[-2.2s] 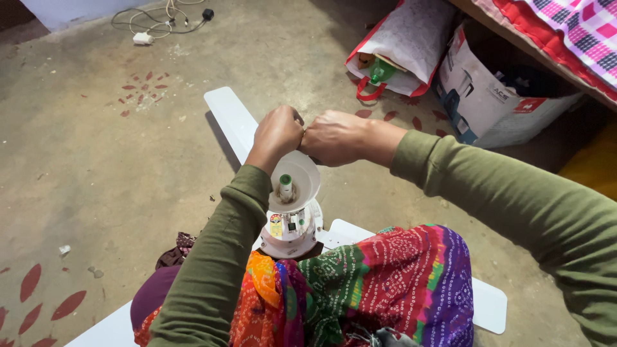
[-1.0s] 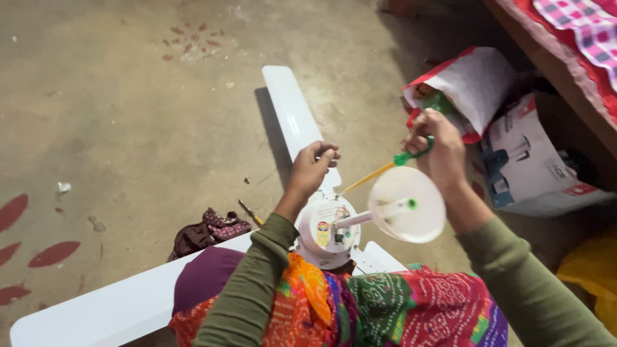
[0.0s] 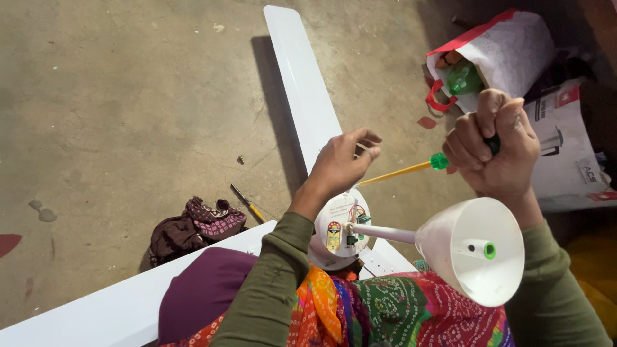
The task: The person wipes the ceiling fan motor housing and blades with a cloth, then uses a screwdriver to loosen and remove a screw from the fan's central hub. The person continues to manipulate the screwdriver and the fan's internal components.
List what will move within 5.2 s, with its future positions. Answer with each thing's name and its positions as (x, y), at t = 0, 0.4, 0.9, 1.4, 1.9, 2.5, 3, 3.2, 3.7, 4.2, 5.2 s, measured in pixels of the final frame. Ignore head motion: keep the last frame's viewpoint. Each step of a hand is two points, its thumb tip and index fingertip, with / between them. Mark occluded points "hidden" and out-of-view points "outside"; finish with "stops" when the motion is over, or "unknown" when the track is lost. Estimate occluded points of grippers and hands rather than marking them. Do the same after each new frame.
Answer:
screwdriver with green handle and yellow shaft: (430, 164) (412, 148) (412, 157) (410, 149) (409, 143) (413, 143) (419, 150) (425, 145) (431, 151) (444, 159) (432, 166)
left hand: (376, 151)/(375, 142) (385, 164)/(388, 159) (384, 166)/(389, 161) (385, 162)/(388, 159) (385, 160)/(393, 154) (389, 163)/(394, 154) (379, 169)/(391, 164) (383, 165)/(390, 161) (387, 169)/(387, 164) (380, 155)/(378, 155) (383, 153)/(380, 153)
right hand: (529, 99)/(491, 136) (503, 98)/(467, 110) (495, 105)/(479, 145) (507, 87)/(466, 132) (480, 78)/(449, 95) (498, 85)/(467, 102) (530, 86)/(484, 122) (525, 82)/(498, 103) (474, 95)/(455, 119) (458, 160)/(478, 157) (468, 171)/(455, 158)

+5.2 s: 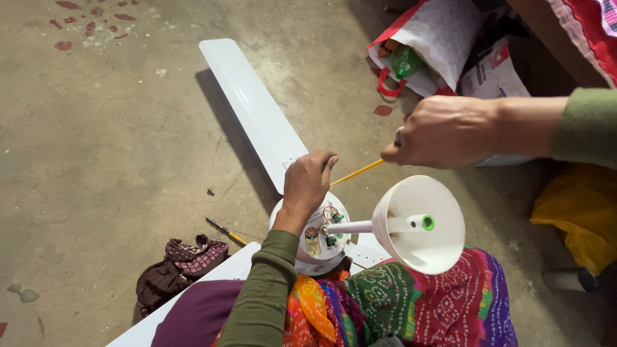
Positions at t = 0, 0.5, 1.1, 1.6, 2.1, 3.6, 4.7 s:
screwdriver with green handle and yellow shaft: (381, 161) (391, 157) (385, 155) (384, 163) (392, 159) (396, 157) (389, 156)
right hand: (413, 159)/(399, 148) (393, 156)/(418, 164) (403, 159)/(414, 149) (411, 162)/(404, 149) (401, 158)/(410, 162) (411, 163)/(413, 154) (406, 156)/(408, 153)

